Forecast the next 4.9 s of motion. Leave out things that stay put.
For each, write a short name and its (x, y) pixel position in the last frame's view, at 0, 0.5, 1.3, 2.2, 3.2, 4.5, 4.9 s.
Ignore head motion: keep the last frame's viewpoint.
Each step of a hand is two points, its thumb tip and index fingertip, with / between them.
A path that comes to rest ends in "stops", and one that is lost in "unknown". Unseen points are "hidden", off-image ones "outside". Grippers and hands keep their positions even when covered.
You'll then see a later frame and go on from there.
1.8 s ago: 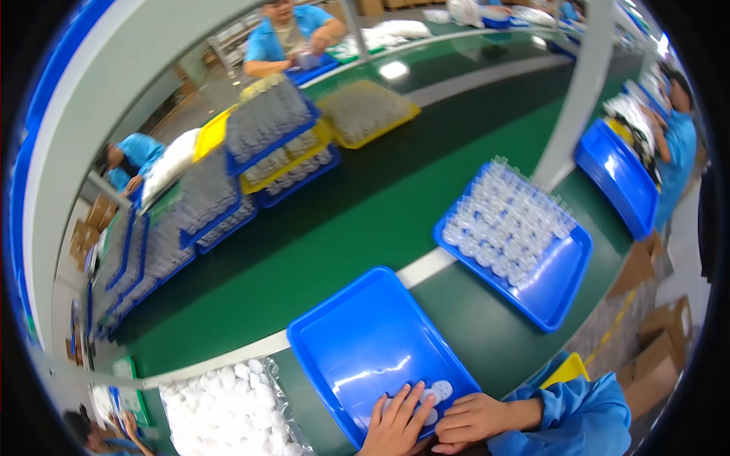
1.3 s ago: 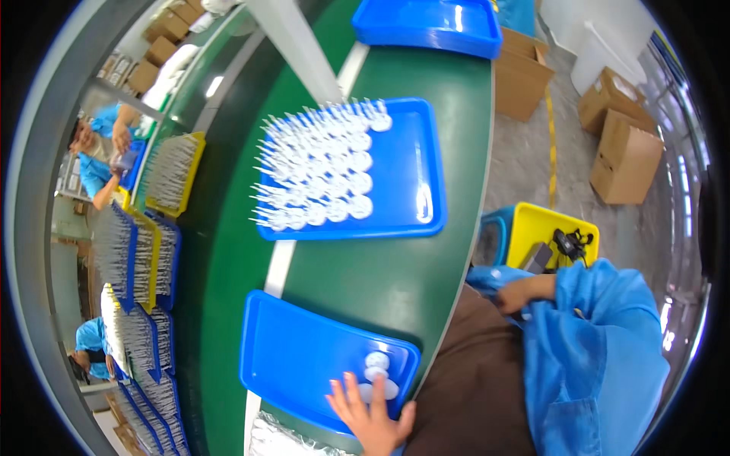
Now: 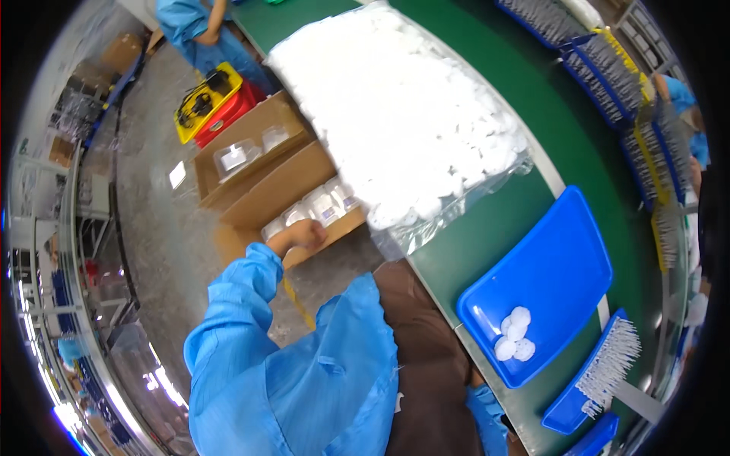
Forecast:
clear plastic box: hidden hidden hidden (618, 244) (583, 218) (572, 216) (569, 241)
clear plastic lid with label: hidden hidden hidden (623, 243) (587, 216) hidden hidden
white paper liner: hidden hidden hidden hidden (590, 215) (573, 217) (571, 240)
bunch of thin white pins: hidden hidden hidden (599, 216) (563, 209) (564, 207) (559, 237)
left hand: (315, 224)/(320, 226) (370, 149)/(367, 147) (340, 175)/(333, 167) (587, 129)/(601, 175) (544, 185)/(559, 205) (582, 183)/(589, 219) (578, 202)/(588, 223)
right hand: (489, 348)/(494, 345) (477, 332)/(483, 331) (477, 320)/(484, 317) (591, 330)/(614, 324) (590, 260)/(611, 243) (494, 438)/(498, 440) (584, 322)/(613, 301)

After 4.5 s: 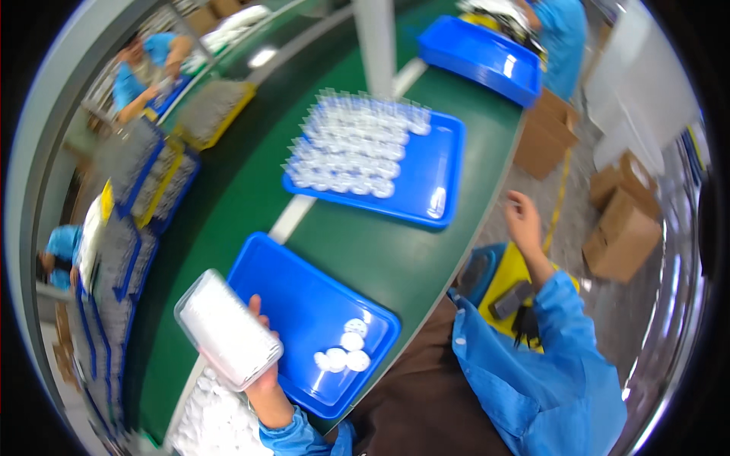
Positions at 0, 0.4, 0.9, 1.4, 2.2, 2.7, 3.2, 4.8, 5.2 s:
clear plastic box: (228, 331) (248, 318) (255, 278) (252, 273) (252, 288) (251, 284) (246, 275) (222, 242) (222, 248)
white paper liner: (228, 328) (247, 316) (256, 277) (179, 321) (239, 331) (276, 334) (213, 334) (225, 355) (262, 340)
bunch of thin white pins: (228, 333) (244, 322) (243, 283) (239, 277) (247, 329) (258, 319) stops
left hand: (199, 343)/(223, 299) (215, 327)/(227, 296) (218, 316)/(183, 298) (176, 342)/(164, 322) (280, 343)/(272, 337) (279, 318)/(273, 312) (205, 325)/(197, 322) (211, 332)/(201, 336) (255, 324)/(255, 303)
right hand: (505, 207)/(508, 195) (293, 303)/(265, 250) (246, 231)/(226, 265) (250, 226)/(229, 264) (253, 279)/(222, 251) (260, 283)/(231, 248) (246, 272)/(222, 239) (237, 205)/(198, 207) (236, 202)/(198, 214)

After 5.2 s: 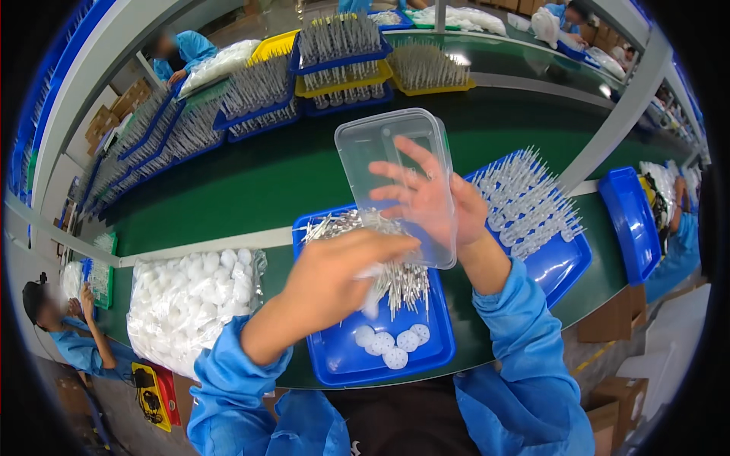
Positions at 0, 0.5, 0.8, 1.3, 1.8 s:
clear plastic box: (399, 185) (390, 188) (398, 193) (438, 336) (555, 356)
white paper liner: (372, 285) (380, 169) (385, 190) (433, 325) (558, 356)
left hand: (381, 268)/(396, 253) (410, 265)/(425, 210) (375, 263)/(397, 239) (468, 414)/(456, 391) (268, 305)/(277, 275)
right hand: (458, 168)/(396, 139) (455, 182)/(397, 160) (477, 250)/(483, 199) (420, 419)/(419, 385) (558, 368)/(560, 356)

